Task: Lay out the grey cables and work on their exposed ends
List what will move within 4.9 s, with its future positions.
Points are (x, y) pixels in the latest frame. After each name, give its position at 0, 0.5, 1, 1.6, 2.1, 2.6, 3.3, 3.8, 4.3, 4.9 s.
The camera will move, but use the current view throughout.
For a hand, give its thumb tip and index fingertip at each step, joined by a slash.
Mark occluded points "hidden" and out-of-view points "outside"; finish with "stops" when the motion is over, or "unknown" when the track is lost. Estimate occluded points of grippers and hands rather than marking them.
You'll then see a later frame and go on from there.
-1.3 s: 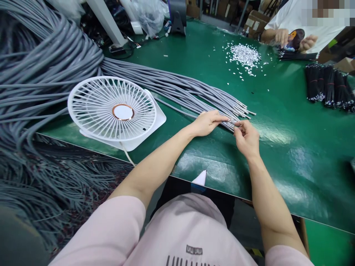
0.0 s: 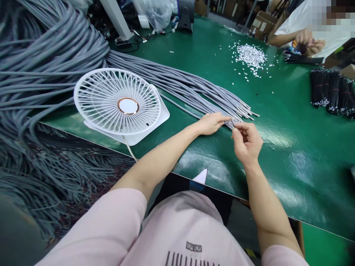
thin black pick tool: (239, 129) (240, 128) (238, 126) (245, 130) (238, 133) (236, 134) (234, 134) (239, 133) stops
left hand: (224, 121)/(232, 118) (223, 122)/(229, 119) (223, 123)/(229, 123) (222, 122)/(225, 118) (221, 126)/(224, 123) (219, 127)/(223, 128) (218, 129)/(223, 130) (220, 128)/(224, 130) (225, 132)/(225, 133) (226, 131)/(224, 133)
right hand: (234, 129)/(233, 126) (237, 131)/(235, 130) (234, 127)/(233, 127) (240, 130)/(238, 131) (236, 134)/(232, 132) (233, 134)/(230, 133) (229, 135)/(226, 134) (235, 133)/(233, 133) stops

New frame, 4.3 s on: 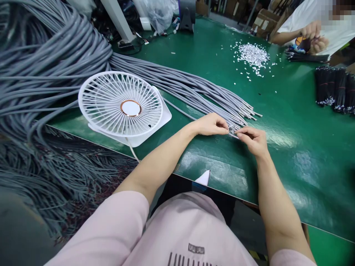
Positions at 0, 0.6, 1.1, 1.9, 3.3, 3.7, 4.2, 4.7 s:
thin black pick tool: (242, 134) (243, 135) (245, 136) (243, 141) (246, 131) (240, 131) stops
left hand: (228, 133)/(228, 134) (229, 132)/(227, 134) (234, 126)/(221, 132) (232, 120)/(223, 128) (225, 120)/(225, 123) (224, 125)/(226, 126) stops
right hand: (238, 134)/(235, 134) (240, 135)/(237, 135) (242, 137)/(237, 135) (233, 139)/(229, 138) (242, 129)/(239, 126) (239, 130)/(235, 127) stops

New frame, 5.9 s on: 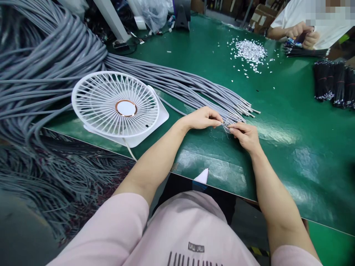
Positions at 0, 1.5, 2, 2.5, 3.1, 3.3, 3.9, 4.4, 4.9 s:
thin black pick tool: (234, 130) (238, 129) (241, 137) (238, 124) (232, 128) (231, 128) (236, 125) (235, 124) (233, 127)
left hand: (220, 125)/(223, 126) (227, 126)/(227, 127) (228, 118)/(225, 122) (226, 114)/(221, 115) (222, 111)/(218, 111) (221, 111)/(217, 111) (225, 113)/(220, 112) (223, 112)/(220, 110) (221, 114)/(225, 109)
right hand: (230, 130)/(226, 127) (233, 129)/(233, 127) (229, 140)/(227, 135) (226, 124)/(232, 123) (224, 117)/(222, 118) (225, 116)/(222, 116) (226, 115)/(225, 119) (226, 117)/(227, 118) (227, 116)/(226, 115)

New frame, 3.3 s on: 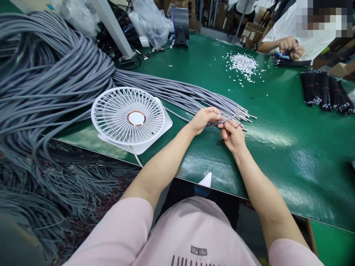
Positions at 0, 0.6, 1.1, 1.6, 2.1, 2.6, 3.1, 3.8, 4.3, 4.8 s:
grey cable with exposed braided end: (185, 120) (189, 120) (189, 119) (188, 119) (188, 119) (189, 117) (191, 116) stops
thin black pick tool: (231, 133) (235, 129) (234, 129) (233, 131) (233, 132) (231, 135) (251, 121) (237, 130) stops
left hand: (221, 118)/(218, 118) (225, 119)/(221, 119) (223, 118)/(220, 117) (221, 120)/(224, 116) (220, 124)/(227, 123) (224, 120)/(221, 127) (225, 127)/(226, 127) stops
right hand: (224, 122)/(222, 122) (226, 121)/(225, 125) (226, 123)/(226, 123) (226, 122)/(225, 121) (229, 121)/(230, 123) (235, 117)/(234, 121) (249, 123)/(243, 118) (238, 130)/(231, 126) (237, 129)/(230, 125) (234, 129)/(228, 125)

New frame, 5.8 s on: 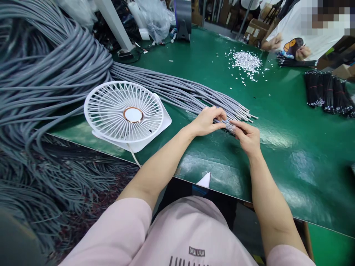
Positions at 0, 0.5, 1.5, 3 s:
grey cable with exposed braided end: (191, 112) (191, 114) (190, 117) (191, 121)
thin black pick tool: (237, 130) (239, 129) (246, 129) (247, 130)
left hand: (226, 126)/(225, 121) (231, 128)/(231, 126) (228, 128)/(227, 129) (234, 126)/(228, 130)
right hand: (234, 128)/(230, 121) (235, 127)/(232, 121) (244, 123)/(241, 121) (237, 129)/(237, 124)

